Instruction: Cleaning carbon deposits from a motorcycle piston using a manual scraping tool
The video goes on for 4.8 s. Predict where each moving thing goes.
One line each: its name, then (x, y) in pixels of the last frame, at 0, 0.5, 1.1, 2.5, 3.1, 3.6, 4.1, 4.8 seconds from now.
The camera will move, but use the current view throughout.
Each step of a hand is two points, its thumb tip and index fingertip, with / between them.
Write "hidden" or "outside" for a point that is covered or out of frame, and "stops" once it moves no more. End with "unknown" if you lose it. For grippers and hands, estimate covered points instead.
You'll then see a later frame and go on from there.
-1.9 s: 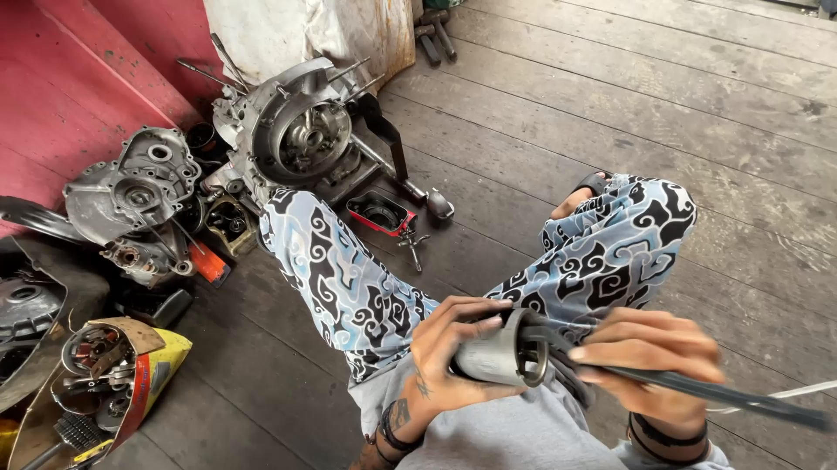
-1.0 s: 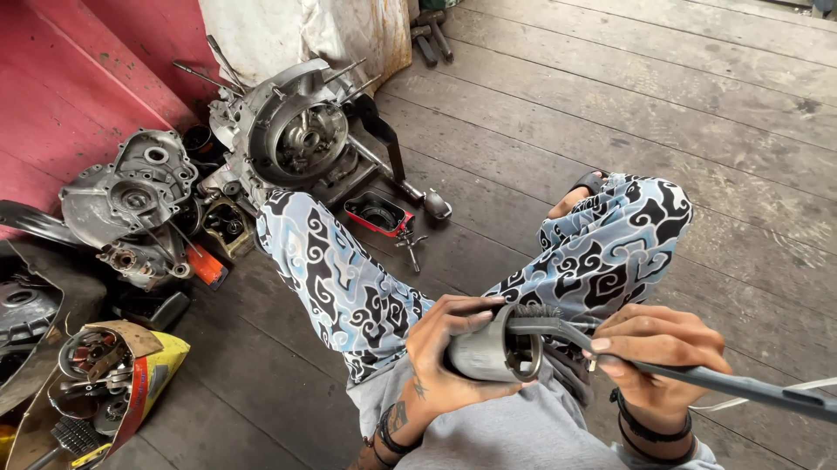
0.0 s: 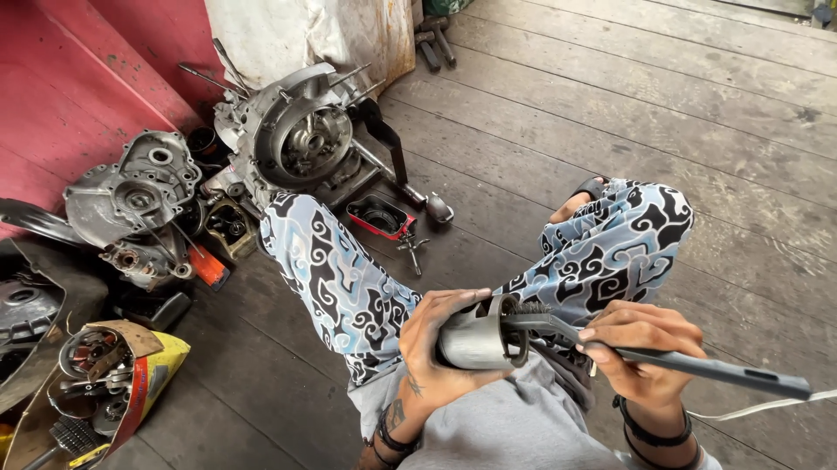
metal motorcycle piston: (480, 334) (478, 337) (482, 329) (470, 329) (457, 329) (457, 325) (452, 321) (459, 324)
dark grey long-handled wire brush: (630, 352) (643, 343) (619, 375) (605, 334) (590, 338) (596, 350) (573, 353) (597, 379)
left hand: (519, 360)/(477, 296) (504, 360)/(484, 315) (499, 352)/(493, 309) (492, 347)/(487, 311) (476, 330)/(473, 332) (483, 320)/(482, 329) (474, 318)/(471, 311) (476, 315)/(479, 308)
right hand: (583, 348)/(595, 340) (603, 339)/(606, 340) (565, 342)/(575, 351) (589, 326)/(592, 337) (582, 331)/(574, 335) (578, 345)/(571, 346) (557, 344)/(553, 330) (551, 359)/(570, 383)

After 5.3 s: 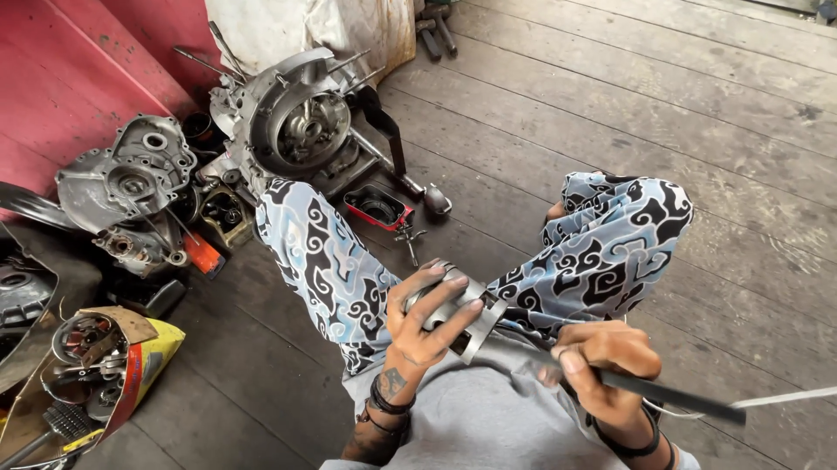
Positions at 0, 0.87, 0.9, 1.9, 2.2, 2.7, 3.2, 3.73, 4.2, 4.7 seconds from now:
metal motorcycle piston: (458, 313) (475, 319) (476, 317) (468, 307) (469, 305) (472, 304) (465, 304) (464, 307) (455, 294) (452, 294)
dark grey long-handled wire brush: (605, 376) (610, 367) (616, 365) (605, 368) (575, 365) (574, 372) (582, 362) (596, 353) (584, 364) (589, 355)
left hand: (476, 301)/(480, 300) (495, 304)/(500, 305) (493, 304)/(499, 304) (490, 296)/(493, 293) (489, 292)/(497, 290) (488, 291)/(496, 290) (483, 291)/(488, 288) (483, 292)/(485, 288) (477, 278)/(477, 278) (470, 283)/(476, 276)
right hand: (559, 358)/(587, 376) (553, 340)/(573, 358) (562, 342)/(575, 357) (553, 343)/(571, 366) (520, 337)/(544, 361) (520, 347)/(544, 363) (530, 339)/(553, 362) (550, 335)/(577, 359) (545, 338)/(559, 363) (554, 341)/(574, 361)

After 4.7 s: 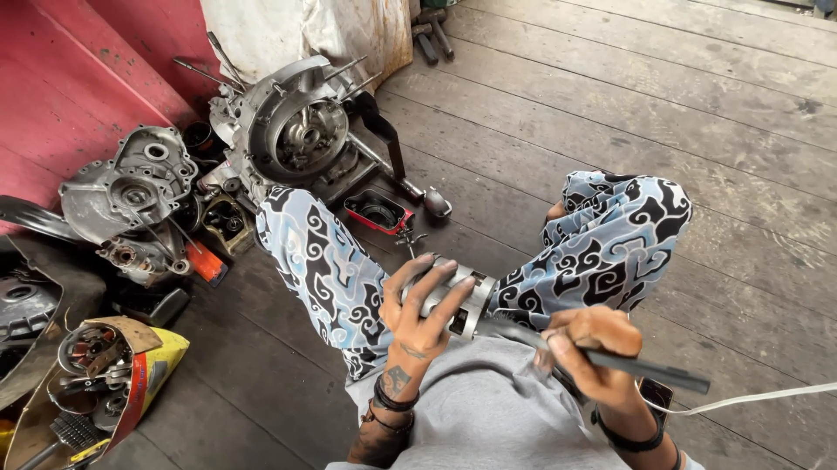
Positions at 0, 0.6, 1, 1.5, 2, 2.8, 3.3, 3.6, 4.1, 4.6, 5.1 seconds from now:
metal motorcycle piston: (449, 296) (457, 297) (468, 305) (482, 314) (480, 319) (480, 333) (468, 327) (475, 329) (469, 320) (460, 314) (467, 344)
dark grey long-handled wire brush: (585, 354) (590, 341) (605, 327) (586, 334) (574, 315) (550, 322) (563, 335) (561, 344) (634, 357) (599, 338) (593, 355)
left hand: (466, 285)/(471, 278) (465, 290)/(479, 266) (480, 301)/(486, 267) (487, 330)/(495, 280) (497, 344)/(482, 281) (494, 365)/(493, 297) (498, 362)/(482, 293) (498, 351)/(484, 288) (497, 345)/(474, 283) (484, 325)/(482, 285) (485, 383)/(483, 314)
right hand: (550, 340)/(571, 360) (553, 325)/(570, 339) (562, 323)/(564, 320) (543, 325)/(554, 327) (535, 324)/(554, 299) (501, 336)/(517, 326) (520, 344)/(531, 331) (507, 350)/(519, 333) (590, 337)/(610, 334) (558, 331)/(575, 336) (573, 361)/(584, 346)

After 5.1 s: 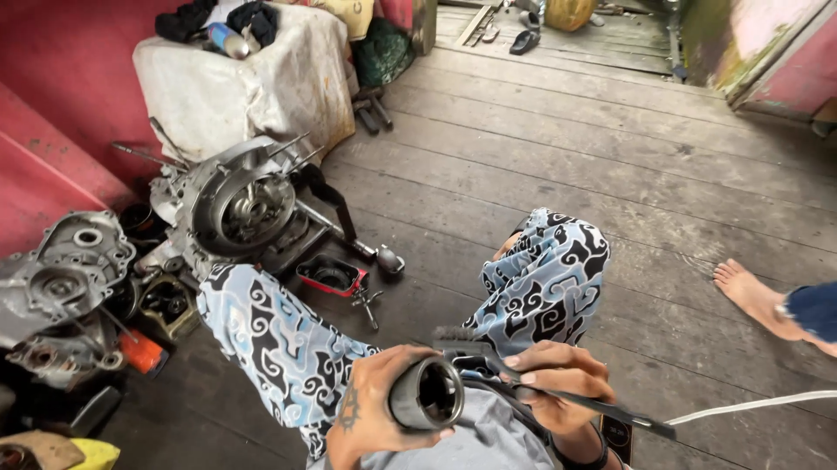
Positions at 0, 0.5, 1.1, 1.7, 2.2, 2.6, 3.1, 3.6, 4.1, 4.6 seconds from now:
metal motorcycle piston: (425, 394) (441, 426) (426, 398) (423, 397) (423, 378) (421, 368) (411, 356) (420, 357) (413, 345) (412, 340)
dark grey long-handled wire brush: (539, 388) (517, 394) (502, 392) (493, 387) (485, 368) (486, 351) (491, 352) (477, 350) (491, 343) (496, 338)
left hand: (447, 432)/(437, 362) (444, 441)/(462, 404) (442, 442)/(442, 368) (435, 412)/(439, 367) (421, 375)/(434, 349) (417, 367)/(432, 341) (422, 383)/(426, 334) (429, 373)/(432, 333) (429, 365)/(428, 324) (412, 343)/(421, 316)
right hand: (522, 396)/(531, 380) (501, 425)/(501, 400) (468, 412)/(479, 396) (478, 401)/(474, 395) (466, 376)/(464, 368) (476, 351)/(468, 351) (486, 349)/(480, 349) (471, 350)/(464, 348) (489, 342)/(479, 339) (493, 336)/(484, 337)

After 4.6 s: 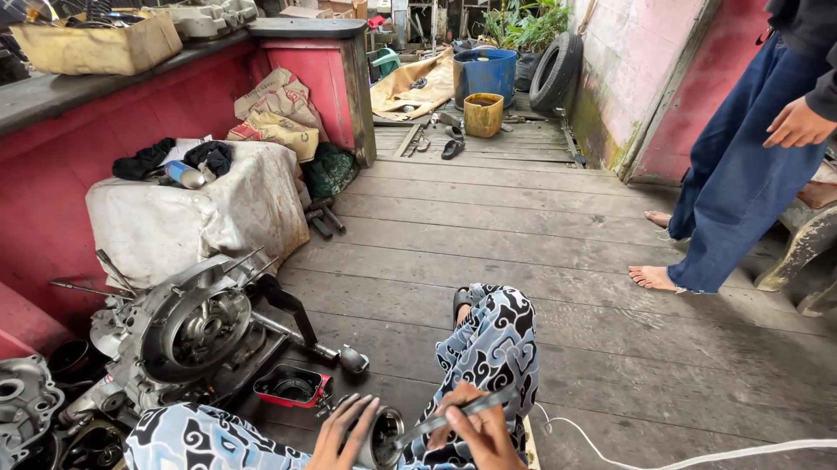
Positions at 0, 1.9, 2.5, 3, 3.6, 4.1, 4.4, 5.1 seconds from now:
metal motorcycle piston: (374, 435) (363, 439) (380, 445) (381, 460) (373, 446) (394, 452) stops
dark grey long-handled wire brush: (451, 415) (575, 332) (462, 400) (473, 456) outside outside outside outside
left hand: (375, 438)/(380, 407) (355, 458)/(358, 434) (367, 445)/(371, 414) outside/(386, 431) (396, 468)/(391, 426) outside/(413, 444) outside/(408, 446) outside/(406, 439)
right hand: (448, 414)/(440, 417) (587, 324)/(637, 267) (459, 409)/(453, 398) (471, 467)/(456, 469) outside outside outside outside

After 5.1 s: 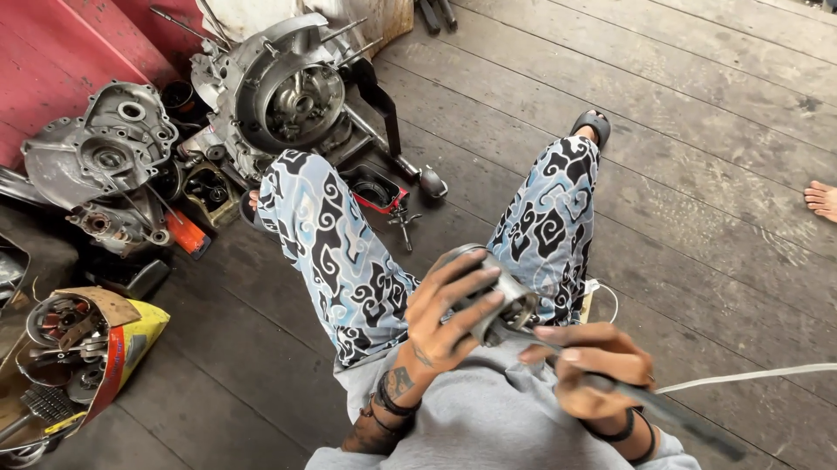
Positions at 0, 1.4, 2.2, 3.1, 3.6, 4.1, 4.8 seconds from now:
metal motorcycle piston: (488, 295) (499, 313) (475, 307) (464, 305) (463, 298) (465, 303) (474, 305)
dark grey long-handled wire brush: (615, 386) (675, 390) (580, 361) (541, 341) (550, 330) (543, 326) (553, 329)
left hand: (502, 324)/(505, 292) (515, 338)/(505, 292) (497, 302)/(491, 284) (486, 300)/(470, 279) (481, 310)/(471, 272) (471, 292)/(474, 276) (496, 304)/(482, 278)
right hand: (588, 398)/(569, 355) (735, 418)/(694, 393) (580, 361)/(551, 344) (566, 350)/(531, 335) (548, 331)/(525, 323) (532, 324)/(515, 317) (549, 321)/(527, 319)

